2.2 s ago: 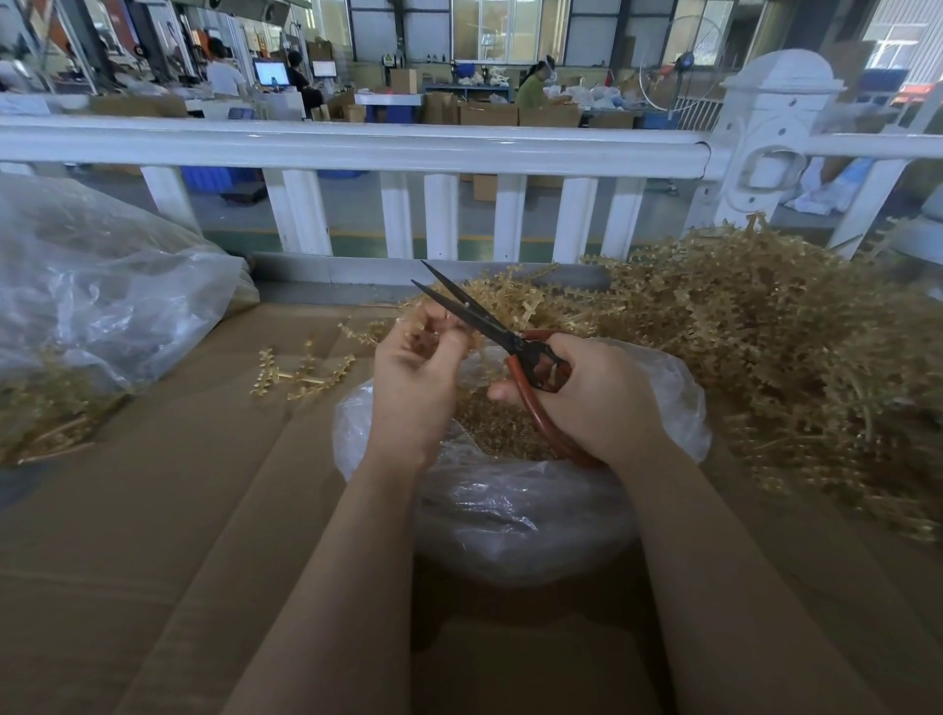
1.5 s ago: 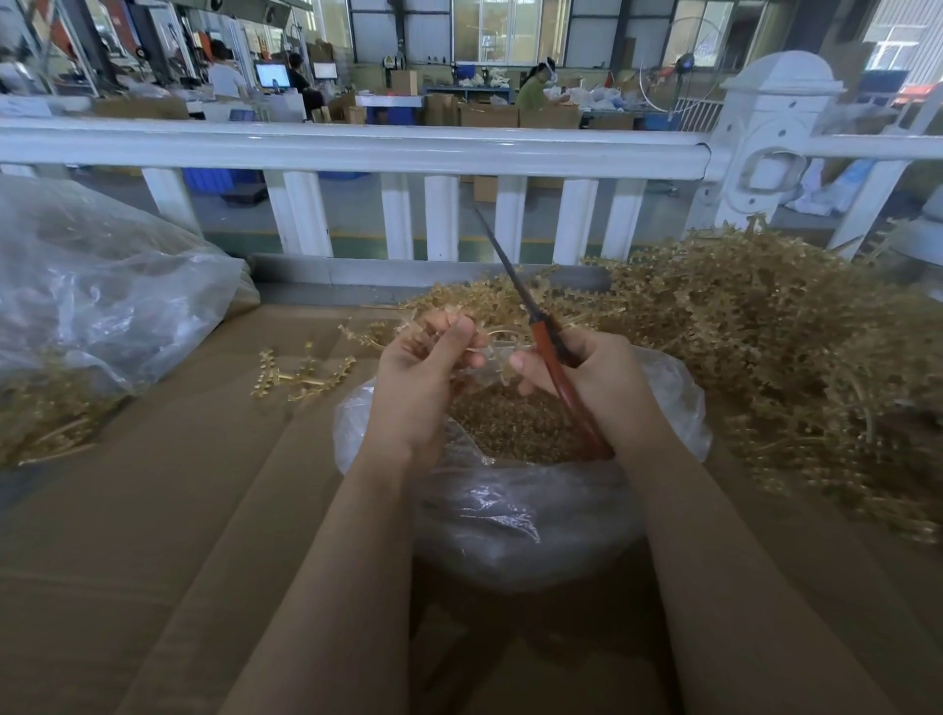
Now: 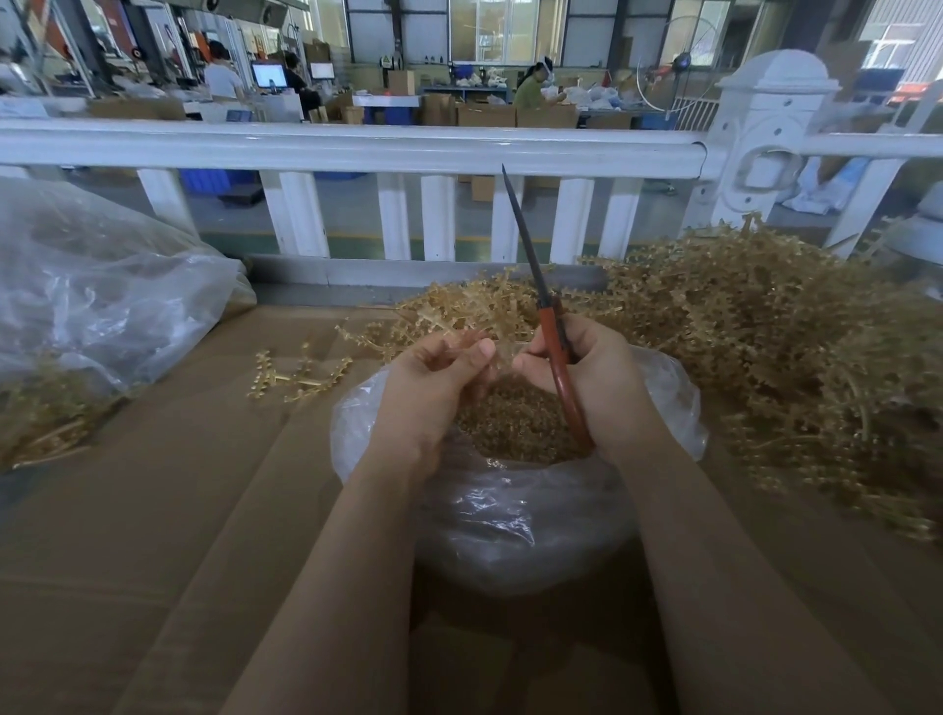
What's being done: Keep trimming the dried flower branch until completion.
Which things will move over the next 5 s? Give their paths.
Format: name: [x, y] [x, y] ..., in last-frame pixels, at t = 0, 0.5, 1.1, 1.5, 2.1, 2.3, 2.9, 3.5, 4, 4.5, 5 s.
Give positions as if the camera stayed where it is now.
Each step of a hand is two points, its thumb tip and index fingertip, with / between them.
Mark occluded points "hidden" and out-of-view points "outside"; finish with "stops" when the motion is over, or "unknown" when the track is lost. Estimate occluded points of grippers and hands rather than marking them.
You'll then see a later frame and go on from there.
red-handled scissors: [548, 307] [550, 304] [537, 312] [518, 349] [512, 355] [513, 355] [514, 352] [516, 353] [516, 354] [521, 339] [529, 319]
golden dried flower branch: [494, 336] [494, 337] [472, 331] [413, 317] [418, 302] [417, 302] [416, 308] [428, 310] [432, 315] [458, 322] [491, 341]
left hand: [491, 347]/[493, 344] [492, 344]/[506, 356] [478, 341]/[482, 336] [442, 329]/[452, 337] [446, 323]/[459, 327] [443, 327]/[453, 331] [452, 327]/[462, 331] [456, 334]/[463, 333] [452, 343]/[460, 353] [471, 348]/[479, 351] [497, 356]/[499, 359]
right hand: [507, 362]/[528, 350] [505, 359]/[531, 345] [500, 350]/[519, 324] [482, 388]/[513, 357] [479, 393]/[508, 364] [479, 395]/[508, 368] [482, 389]/[519, 371] [486, 391]/[535, 384] [488, 391]/[532, 381] [489, 369]/[522, 379] [509, 357]/[522, 366]

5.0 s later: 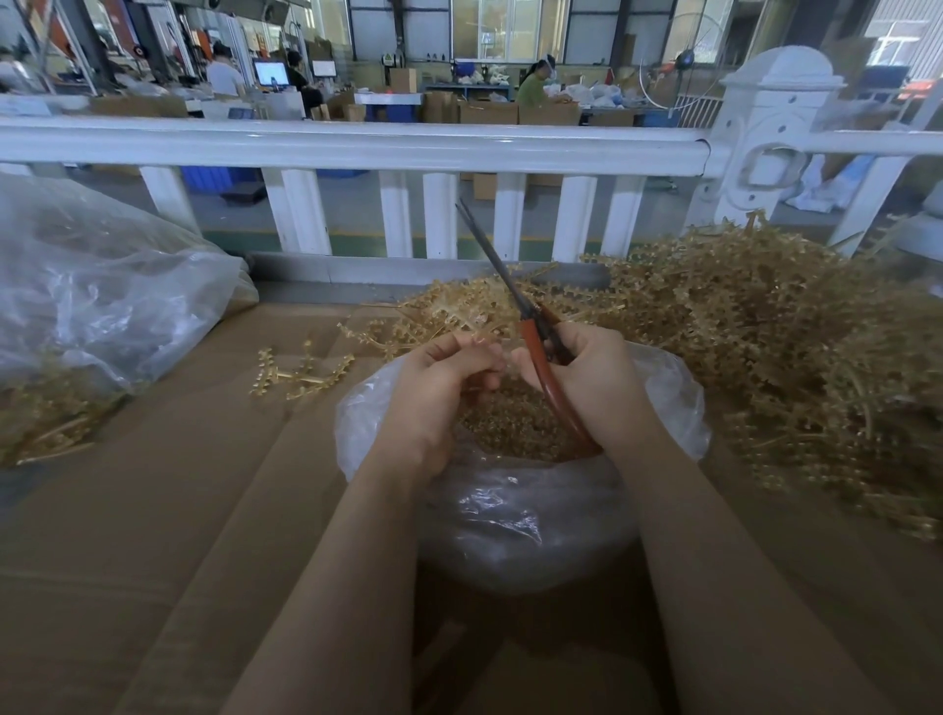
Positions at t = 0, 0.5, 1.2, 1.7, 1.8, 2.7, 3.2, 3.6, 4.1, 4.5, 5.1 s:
red-handled scissors: [530, 317] [520, 345] [517, 347] [519, 345] [519, 348] [535, 317] [536, 313] [519, 348] stops
golden dried flower branch: [492, 339] [461, 322] [459, 323] [461, 319] [461, 320] [488, 336] [489, 337] [458, 327] [459, 325] [460, 323] [445, 324]
left hand: [498, 354]/[500, 357] [461, 330]/[469, 342] [457, 330]/[467, 325] [460, 326]/[465, 327] [460, 325]/[466, 326] [494, 342]/[499, 344] [484, 332]/[490, 339] [452, 326]/[464, 327] [459, 329]/[464, 338] [460, 327]/[465, 331] [436, 307]/[443, 308]
right hand: [510, 355]/[523, 364] [484, 375]/[517, 360] [484, 381]/[532, 375] [487, 376]/[534, 376] [486, 377]/[536, 382] [505, 341]/[526, 376] [514, 340]/[529, 361] [487, 385]/[518, 359] [488, 376]/[531, 366] [486, 377]/[522, 363] [494, 381]/[525, 376]

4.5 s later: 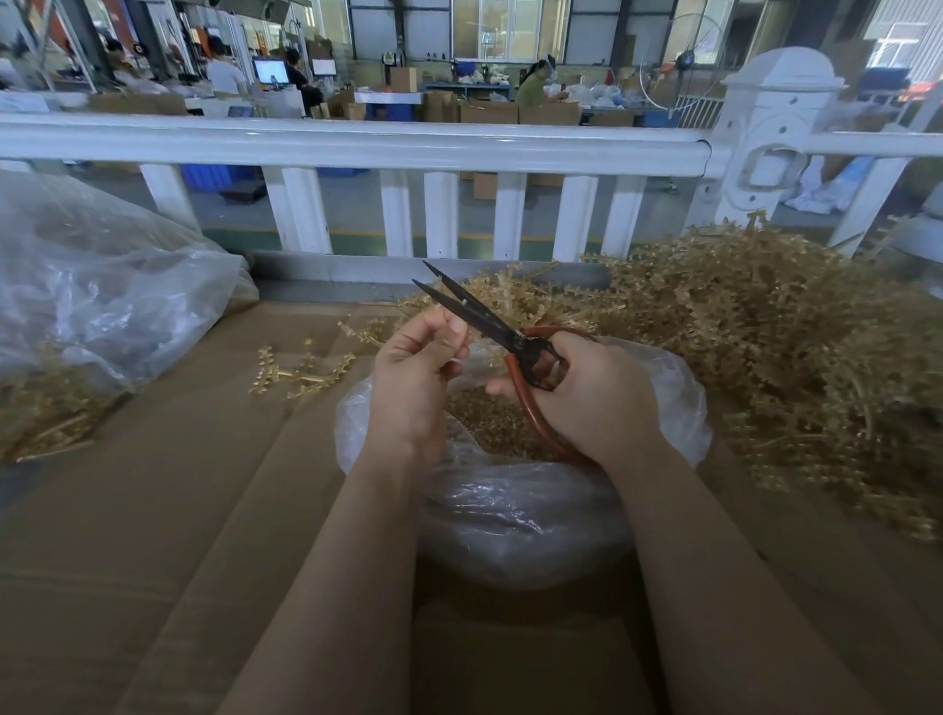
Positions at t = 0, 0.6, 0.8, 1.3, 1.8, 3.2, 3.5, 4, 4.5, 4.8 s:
red-handled scissors: [520, 345] [521, 351] [522, 350] [525, 347] [525, 350] [586, 294] [599, 290] [582, 299] [529, 337] [520, 349]
golden dried flower branch: [460, 323] [446, 324] [447, 324] [461, 326] [460, 325] [509, 346] [528, 349] [470, 296] [440, 289] [438, 293]
left hand: [460, 327]/[466, 331] [436, 307]/[443, 308] [438, 310]/[447, 308] [453, 322]/[467, 317] [451, 324]/[466, 321] [474, 361]/[484, 348] [510, 361]/[520, 369] [489, 337]/[496, 322] [459, 327]/[462, 305] [457, 328]/[463, 314]
right hand: [486, 377]/[522, 363] [494, 381]/[525, 376] [493, 384]/[531, 380] [489, 379]/[526, 358] [490, 378]/[528, 368] [542, 335]/[550, 338] [554, 331]/[558, 330] [539, 327]/[548, 341] [497, 368]/[525, 364] [487, 384]/[516, 360]

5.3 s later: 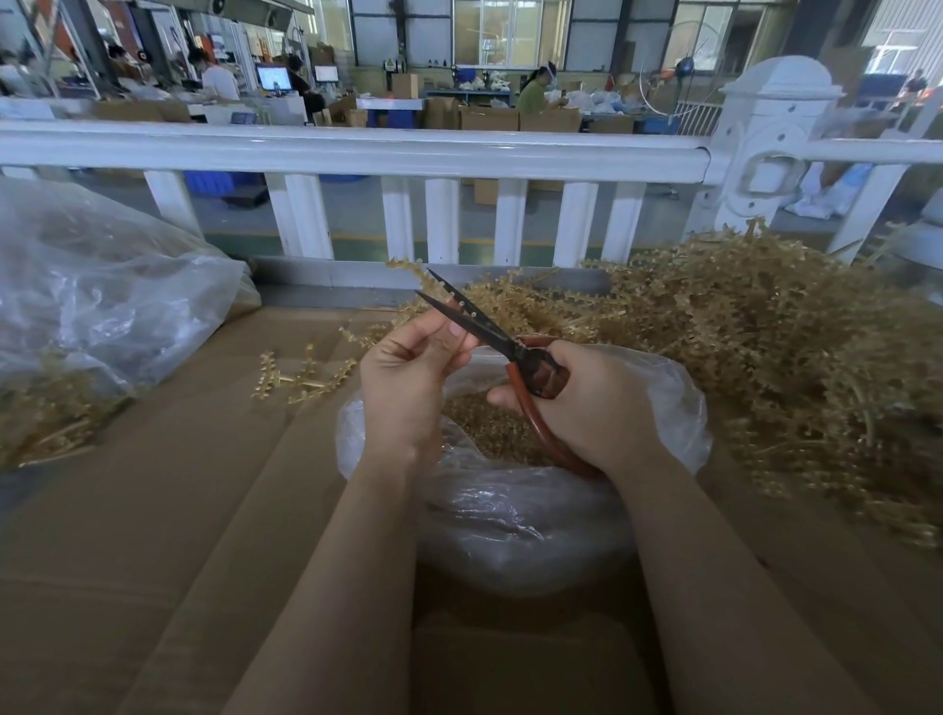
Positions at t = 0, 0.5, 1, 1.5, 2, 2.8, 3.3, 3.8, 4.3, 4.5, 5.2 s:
red-handled scissors: [520, 354] [521, 352] [520, 351] [523, 349] [524, 348] [545, 316] [563, 311] [544, 317] [521, 351] stops
golden dried flower branch: [439, 298] [437, 297] [438, 297] [450, 302] [456, 305] [508, 335] [508, 328] [495, 328] [447, 318] stops
left hand: [458, 329]/[465, 319] [456, 329]/[463, 318] [455, 327]/[457, 310] [466, 332]/[466, 321] [472, 339]/[468, 322] [520, 376]/[514, 363] [496, 329]/[472, 303] [497, 336]/[499, 336] [464, 321]/[475, 320] [462, 327]/[472, 324] [461, 333]/[464, 335]
right hand: [485, 390]/[512, 364] [487, 389]/[514, 368] [485, 387]/[524, 382] [491, 381]/[525, 369] [490, 379]/[524, 372] [516, 352]/[527, 365] [526, 348]/[532, 352] [508, 352]/[524, 362] [488, 384]/[516, 362] stops

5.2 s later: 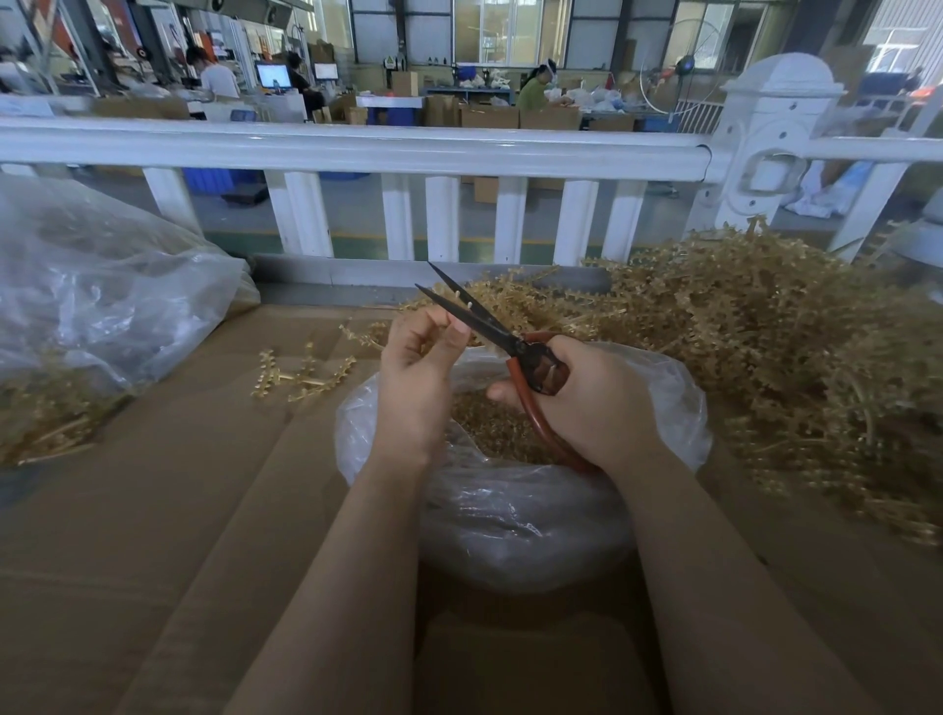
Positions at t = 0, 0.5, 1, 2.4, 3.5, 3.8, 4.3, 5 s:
red-handled scissors: [520, 349] [521, 348] [520, 351] [524, 352] [521, 354] [520, 355] [523, 349] [577, 307]
golden dried flower branch: [446, 311] [454, 318] [448, 321] [457, 330] [452, 328] [452, 329] [459, 327] [501, 337]
left hand: [461, 332]/[464, 334] [462, 319]/[471, 320] [450, 323]/[464, 328] [450, 324]/[468, 336] [453, 323]/[465, 347] [453, 323]/[464, 341] [441, 320]/[457, 327] [481, 316]/[461, 299]
right hand: [486, 382]/[513, 360] [487, 380]/[515, 360] [488, 384]/[519, 367] [492, 384]/[521, 365] [493, 389]/[521, 378] [494, 392]/[527, 382] [493, 386]/[527, 389] [534, 340]/[537, 344]

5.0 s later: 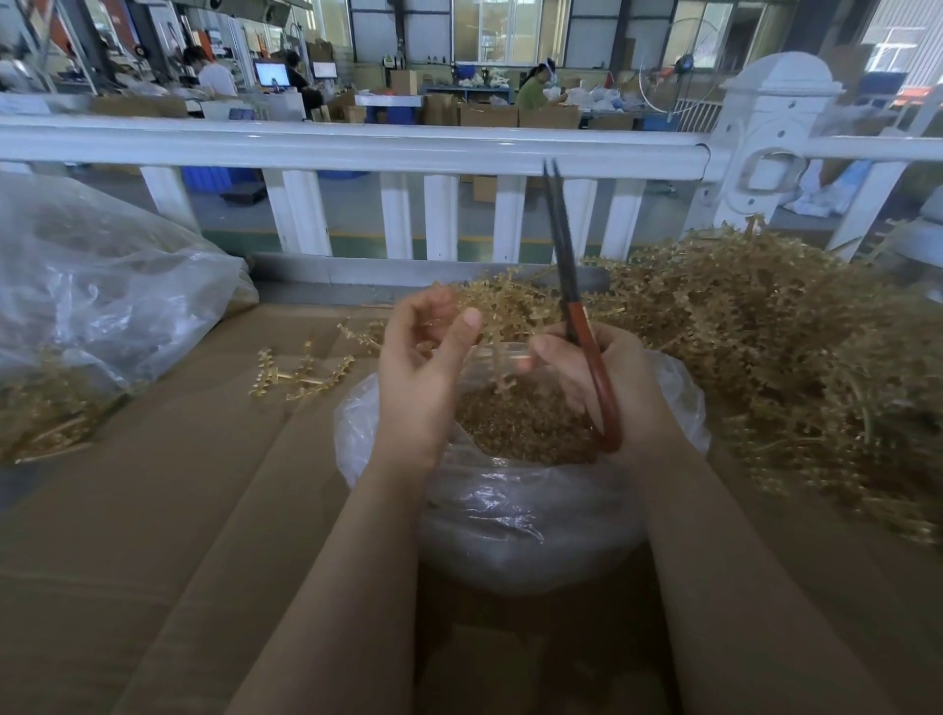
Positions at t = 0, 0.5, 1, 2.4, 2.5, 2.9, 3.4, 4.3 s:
red-handled scissors: [573, 307] [608, 292] [600, 291] [518, 349] [519, 349] [535, 328] [551, 311] [524, 337]
golden dried flower branch: [498, 336] [501, 330] [495, 324] [415, 298] [415, 298] [434, 306] [471, 323] [450, 323]
left hand: [477, 316]/[458, 299] [491, 342]/[495, 349] [509, 347]/[515, 346] [451, 323]/[446, 315] [452, 323]/[447, 313] [464, 330]/[460, 325] [515, 353]/[507, 344] [460, 325]/[462, 338]
right hand: [531, 339]/[533, 343] [557, 320]/[556, 328] [557, 321]/[552, 331] [488, 375]/[516, 358] [488, 376]/[516, 357] [500, 354]/[527, 371] [518, 351]/[520, 354] [487, 373]/[515, 362]

